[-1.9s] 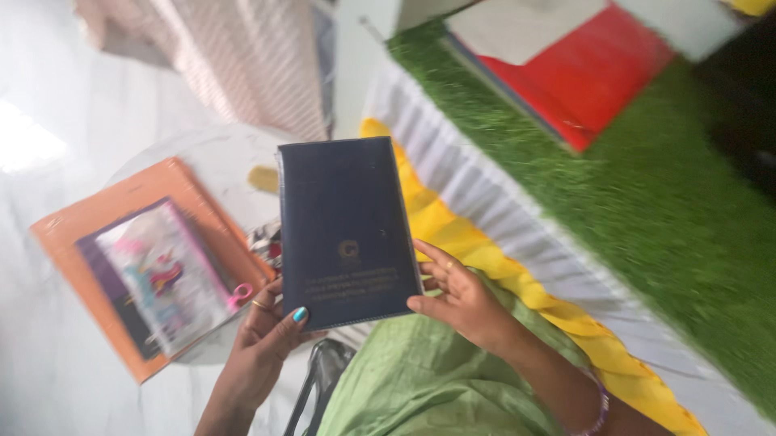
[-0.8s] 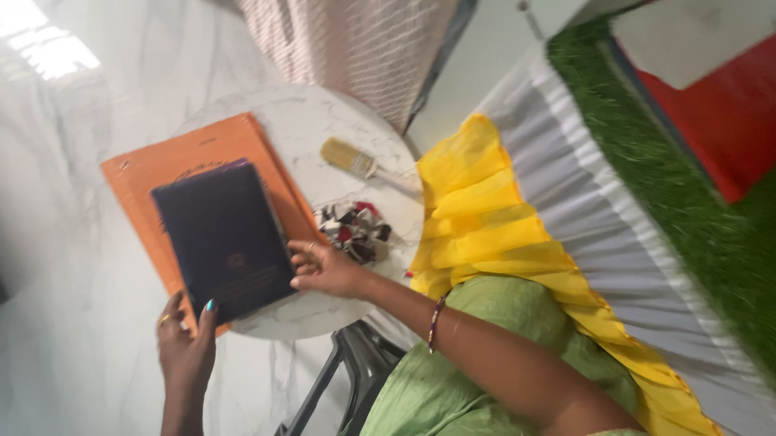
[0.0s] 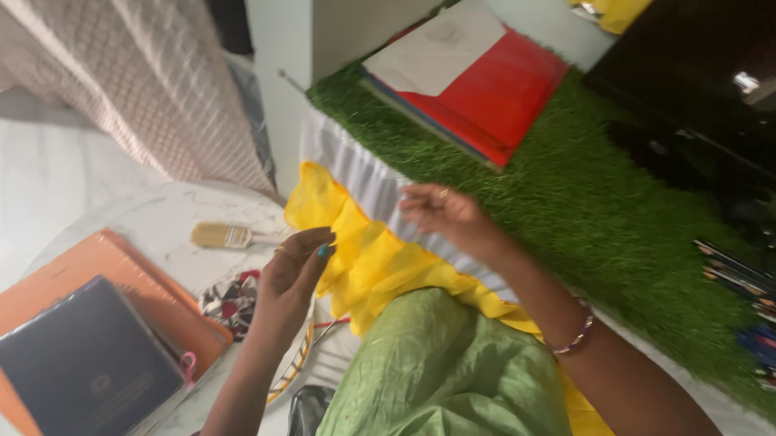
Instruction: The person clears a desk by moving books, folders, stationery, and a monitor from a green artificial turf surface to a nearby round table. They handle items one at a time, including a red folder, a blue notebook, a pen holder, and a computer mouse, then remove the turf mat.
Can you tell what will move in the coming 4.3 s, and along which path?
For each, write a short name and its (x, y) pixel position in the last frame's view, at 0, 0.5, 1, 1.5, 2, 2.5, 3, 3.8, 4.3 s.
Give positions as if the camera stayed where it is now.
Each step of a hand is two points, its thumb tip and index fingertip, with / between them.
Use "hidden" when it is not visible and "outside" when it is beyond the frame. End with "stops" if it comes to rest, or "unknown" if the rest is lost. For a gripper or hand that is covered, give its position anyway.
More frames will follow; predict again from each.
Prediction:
red and white folder: (467, 82) (467, 82) (457, 79) (470, 96) (485, 238) (495, 270) (287, 266) (73, 383) (87, 379)
left hand: (322, 257)/(326, 236) (435, 177)/(439, 168) (445, 164)/(446, 155) (341, 147)/(397, 154) (344, 221)/(381, 231) (383, 264)/(379, 215) (168, 323)/(152, 267) outside outside/(9, 433)
right hand: (415, 216)/(406, 195) (522, 151)/(518, 146) (492, 134)/(489, 138) (510, 168)/(506, 163) (582, 320)/(566, 292) (586, 375)/(570, 327) (448, 338)/(440, 291) (254, 356)/(239, 337) (247, 358)/(236, 340)

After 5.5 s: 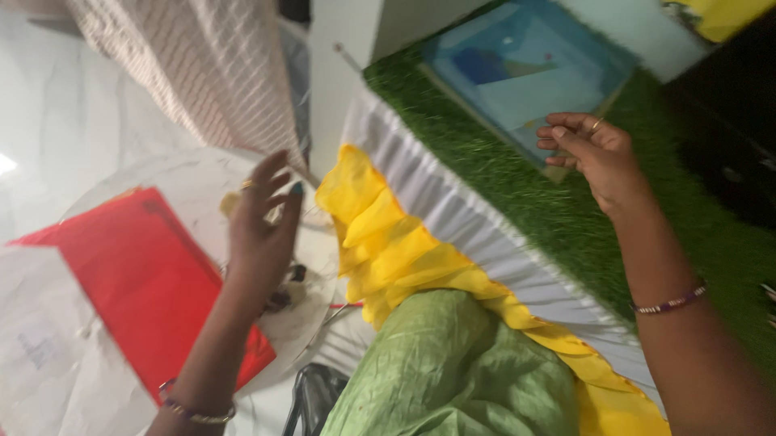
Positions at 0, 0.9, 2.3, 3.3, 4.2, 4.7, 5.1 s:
translucent blue folder with papers: (524, 80) (504, 64) (515, 93) (558, 71) (552, 193) (394, 223) (264, 263)
left hand: (298, 192)/(282, 153) (536, 145)/(519, 107) (450, 49)/(431, 50) (468, 85)/(482, 47) (398, 267)/(399, 226) (282, 328)/(275, 284) (198, 365)/(182, 327)
right hand: (558, 132)/(550, 122) (570, 118)/(564, 118) (594, 131)/(585, 117) (591, 112)/(619, 71) (594, 280)/(636, 234) (474, 286)/(505, 225) (377, 287)/(397, 223)

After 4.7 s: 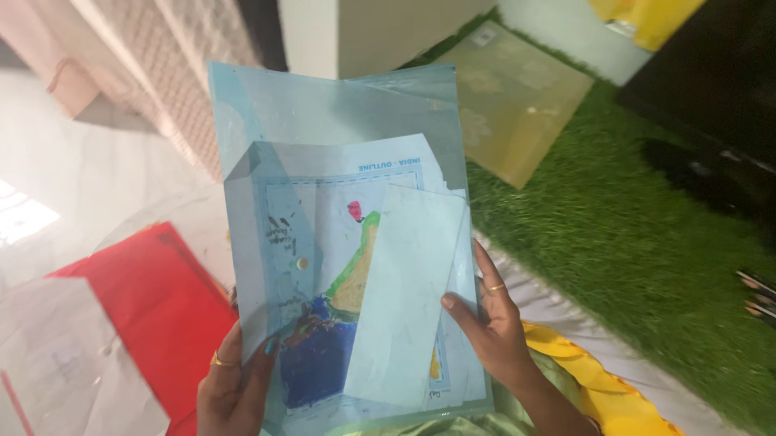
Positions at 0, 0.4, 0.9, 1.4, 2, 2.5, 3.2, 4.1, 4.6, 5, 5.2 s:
translucent blue folder with papers: (352, 248) (238, 293) (148, 340) (126, 373) (130, 373) (64, 378) stops
translucent yellow floral folder: (509, 103) (509, 103) (509, 103) (509, 103) (509, 103) (509, 103) (509, 103) (484, 92) (495, 132) (499, 167) (517, 156)
left hand: (267, 354)/(260, 313) (193, 395)/(179, 359) (118, 425)/(104, 397) outside/(77, 435) outside (210, 319)/(190, 290) (411, 151)/(408, 133) (422, 128)/(391, 120) (358, 126)/(388, 135) (438, 166)/(443, 143) (436, 177)/(442, 143)
right hand: (445, 302)/(471, 242) (356, 310)/(371, 248) (271, 331)/(280, 272) (245, 357)/(243, 311) (232, 368)/(226, 329) (263, 323)/(254, 279) (542, 153)/(539, 145) (516, 156)/(518, 148) (576, 174)/(564, 170) (564, 206)/(570, 189) (585, 218)/(604, 187)

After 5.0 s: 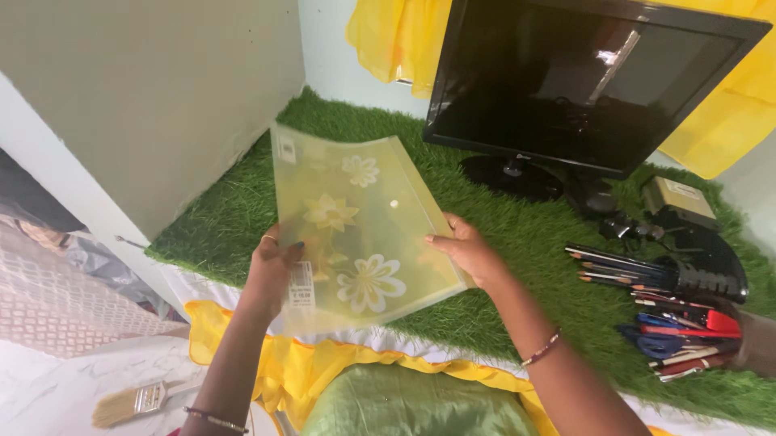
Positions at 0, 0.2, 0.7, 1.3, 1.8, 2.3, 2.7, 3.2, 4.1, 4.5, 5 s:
translucent yellow floral folder: (358, 228) (361, 219) (258, 276) outside outside outside outside outside outside outside outside
left hand: (302, 247)/(301, 222) (296, 263)/(292, 229) (195, 418)/(197, 382) outside outside outside outside outside outside outside outside
right hand: (427, 240)/(430, 221) (442, 249)/(449, 215) (409, 339)/(414, 296) outside/(256, 393) outside outside outside outside outside outside outside

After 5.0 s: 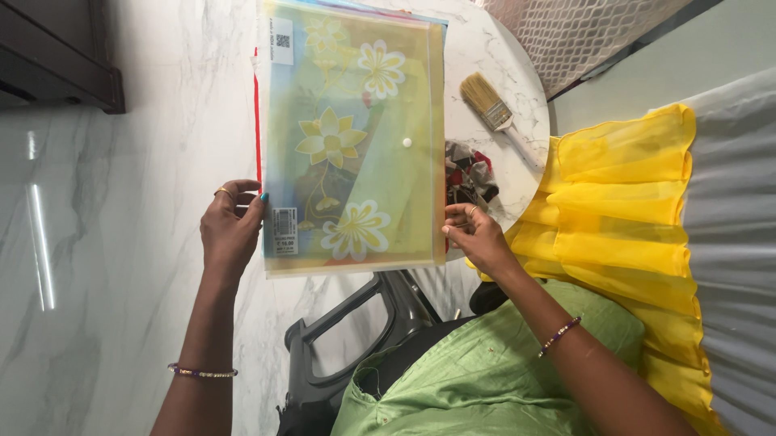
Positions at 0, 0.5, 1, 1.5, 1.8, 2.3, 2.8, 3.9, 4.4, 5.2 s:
left hand: (260, 196)/(257, 189) (263, 187)/(256, 174) (348, 197)/(342, 182) (501, 208)/(508, 190) (667, 240)/(669, 215) outside outside outside outside outside
right hand: (445, 228)/(447, 214) (446, 226)/(449, 212) (441, 237)/(442, 220) (542, 239)/(540, 213) (697, 280)/(701, 248) outside outside outside outside outside

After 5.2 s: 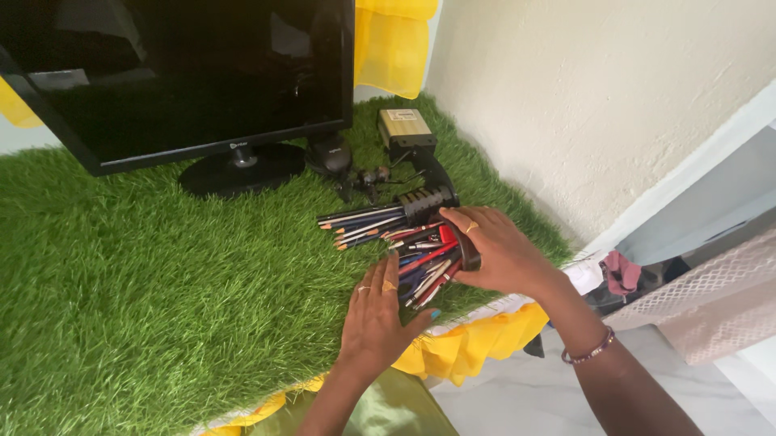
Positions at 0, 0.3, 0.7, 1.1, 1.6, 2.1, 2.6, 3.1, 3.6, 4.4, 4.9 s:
brown pen holder with pens: (463, 248) (462, 248) (459, 259) (449, 261) (442, 258) (435, 258) (433, 263) (402, 243) (358, 257) (328, 256) (194, 357)
left hand: (431, 316)/(388, 251) (428, 309)/(386, 250) (421, 300)/(384, 247) (427, 307)/(388, 242) (415, 295)/(390, 241) (405, 286)/(389, 236) (400, 290)/(367, 235) (357, 267)/(339, 208) (356, 257)/(353, 207) (354, 300)/(291, 239) (240, 402)/(124, 335)
right hand: (454, 275)/(444, 208) (454, 274)/(440, 206) (454, 284)/(441, 217) (443, 282)/(412, 224) (448, 268)/(405, 224) (442, 276)/(403, 228) (446, 278)/(408, 227) (403, 278)/(380, 195) (325, 278)/(346, 197) (354, 299)/(349, 216) (250, 398)/(215, 300)

